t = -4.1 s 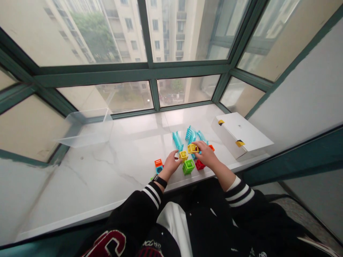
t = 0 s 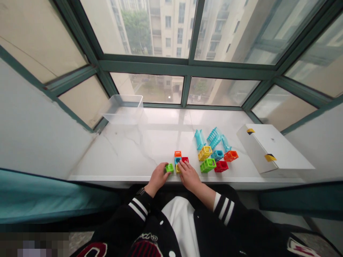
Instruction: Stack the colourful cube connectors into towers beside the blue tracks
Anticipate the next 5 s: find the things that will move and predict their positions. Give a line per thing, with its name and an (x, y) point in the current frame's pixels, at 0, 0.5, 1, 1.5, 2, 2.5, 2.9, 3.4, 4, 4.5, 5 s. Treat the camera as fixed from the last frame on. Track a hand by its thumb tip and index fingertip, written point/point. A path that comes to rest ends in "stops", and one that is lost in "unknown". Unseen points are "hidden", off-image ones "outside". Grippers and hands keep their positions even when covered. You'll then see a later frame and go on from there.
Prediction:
green cube connector: (169, 168) (172, 160) (179, 163) (185, 162) (200, 158) (223, 156) (215, 159) (212, 160) (213, 160) stops
left hand: (169, 172)/(168, 165) (169, 162)/(169, 158) (173, 159)/(178, 160) (184, 169)/(182, 155) (198, 165)/(195, 152) (208, 170)/(206, 156) (207, 169)/(207, 160) (206, 169)/(207, 160) (204, 169)/(204, 158) (182, 141)/(182, 137) (181, 137)/(179, 136)
right hand: (182, 175)/(177, 164) (179, 170)/(179, 156) (184, 167)/(184, 160) (187, 165)/(187, 157) (201, 162)/(201, 150) (222, 161)/(224, 150) (217, 164)/(215, 153) (214, 166)/(211, 155) (215, 166)/(215, 152) (157, 184)/(166, 176) (160, 192)/(164, 189)

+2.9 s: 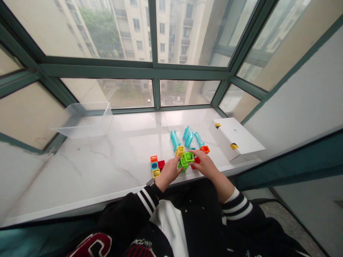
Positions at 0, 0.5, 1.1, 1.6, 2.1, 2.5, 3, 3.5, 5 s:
left hand: (183, 169)/(182, 160) (182, 169)/(183, 160) (180, 170)/(180, 159) (156, 145)/(156, 142) (155, 142)/(153, 141) (142, 131)/(144, 136) (156, 154)/(158, 153) (151, 173)/(154, 166) (149, 182)/(149, 168)
right hand: (191, 162)/(188, 152) (189, 165)/(185, 154) (189, 165)/(187, 151) (124, 201)/(136, 188) (131, 208)/(137, 203) (130, 216)/(136, 211) (114, 225)/(120, 217) (161, 181)/(155, 172) (157, 175)/(158, 174)

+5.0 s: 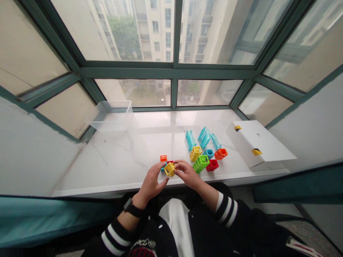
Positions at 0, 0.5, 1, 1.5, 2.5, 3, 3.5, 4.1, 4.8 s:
yellow cube connector: (170, 170) (173, 164) (182, 161) (215, 143) (198, 147) stops
left hand: (166, 177)/(166, 164) (173, 171)/(170, 162) (180, 168)/(177, 159) (190, 151)/(188, 144) (195, 155)/(196, 148) (195, 155)/(196, 148) (194, 156)/(196, 149) (191, 156)/(192, 146) (156, 169)/(157, 162)
right hand: (173, 171)/(174, 171) (174, 169)/(176, 157) (183, 168)/(182, 154) (214, 149)/(216, 138) (201, 151)/(197, 142) (201, 153)/(197, 143) (200, 154)/(197, 144) (200, 154)/(196, 144) (186, 164)/(181, 156)

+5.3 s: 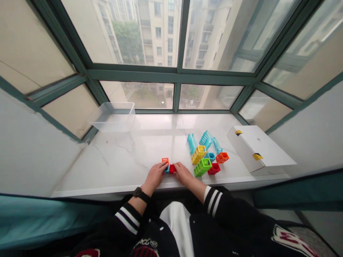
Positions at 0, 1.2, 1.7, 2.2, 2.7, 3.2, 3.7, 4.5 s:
red cube connector: (172, 168) (175, 169) (174, 171) (175, 169) (203, 162) (230, 161) (216, 165) (215, 166)
left hand: (162, 173)/(169, 165) (162, 175)/(166, 166) (171, 177)/(172, 164) (174, 174)/(171, 165) (173, 172)/(173, 160) (162, 173)/(165, 164) stops
right hand: (176, 173)/(171, 166) (178, 174)/(176, 165) (179, 169)/(174, 167) (174, 177)/(175, 160) (200, 170)/(208, 151) (226, 166)/(233, 155) (214, 169)/(218, 159) (210, 170)/(213, 163)

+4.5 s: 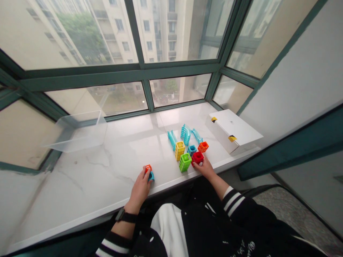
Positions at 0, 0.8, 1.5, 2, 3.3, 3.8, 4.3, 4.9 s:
blue cube connector: (152, 176) (155, 178) (157, 178) (157, 176) (177, 155) (202, 142) (193, 145) (193, 146)
orange cube connector: (148, 168) (149, 173) (150, 175) (148, 176) (149, 175) (152, 172) stops
left hand: (150, 180)/(150, 168) (151, 184)/(152, 174) (151, 181)/(152, 178) (148, 181)/(148, 173) (151, 178)/(149, 170) (150, 176)/(152, 171) (150, 177)/(153, 173) (150, 177)/(153, 174)
right hand: (194, 163)/(197, 155) (212, 163)/(211, 159) (159, 183)/(157, 176) (158, 179)/(158, 171) (175, 164)/(179, 143) (200, 146)/(204, 134) (192, 149)/(193, 139) (192, 150)/(192, 140)

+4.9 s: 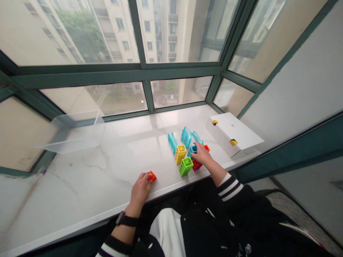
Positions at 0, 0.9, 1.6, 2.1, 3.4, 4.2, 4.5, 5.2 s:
orange cube connector: (152, 176) (152, 176) (149, 176) (148, 175) (172, 171) (214, 145) (208, 146) (206, 146)
left hand: (149, 181)/(153, 178) (149, 181)/(153, 179) (149, 179)/(145, 172) (149, 183)/(140, 174) (163, 185)/(160, 171) (155, 189)/(152, 177) stops
right hand: (192, 153)/(193, 143) (193, 152)/(191, 145) (197, 145)/(198, 137) (157, 187)/(161, 166) (171, 180)/(170, 159) (211, 150)/(215, 139) (206, 149)/(209, 140) (202, 149)/(205, 143)

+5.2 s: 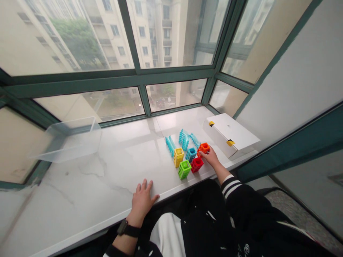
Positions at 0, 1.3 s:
right hand: (200, 151)/(203, 145) (193, 165)/(190, 158)

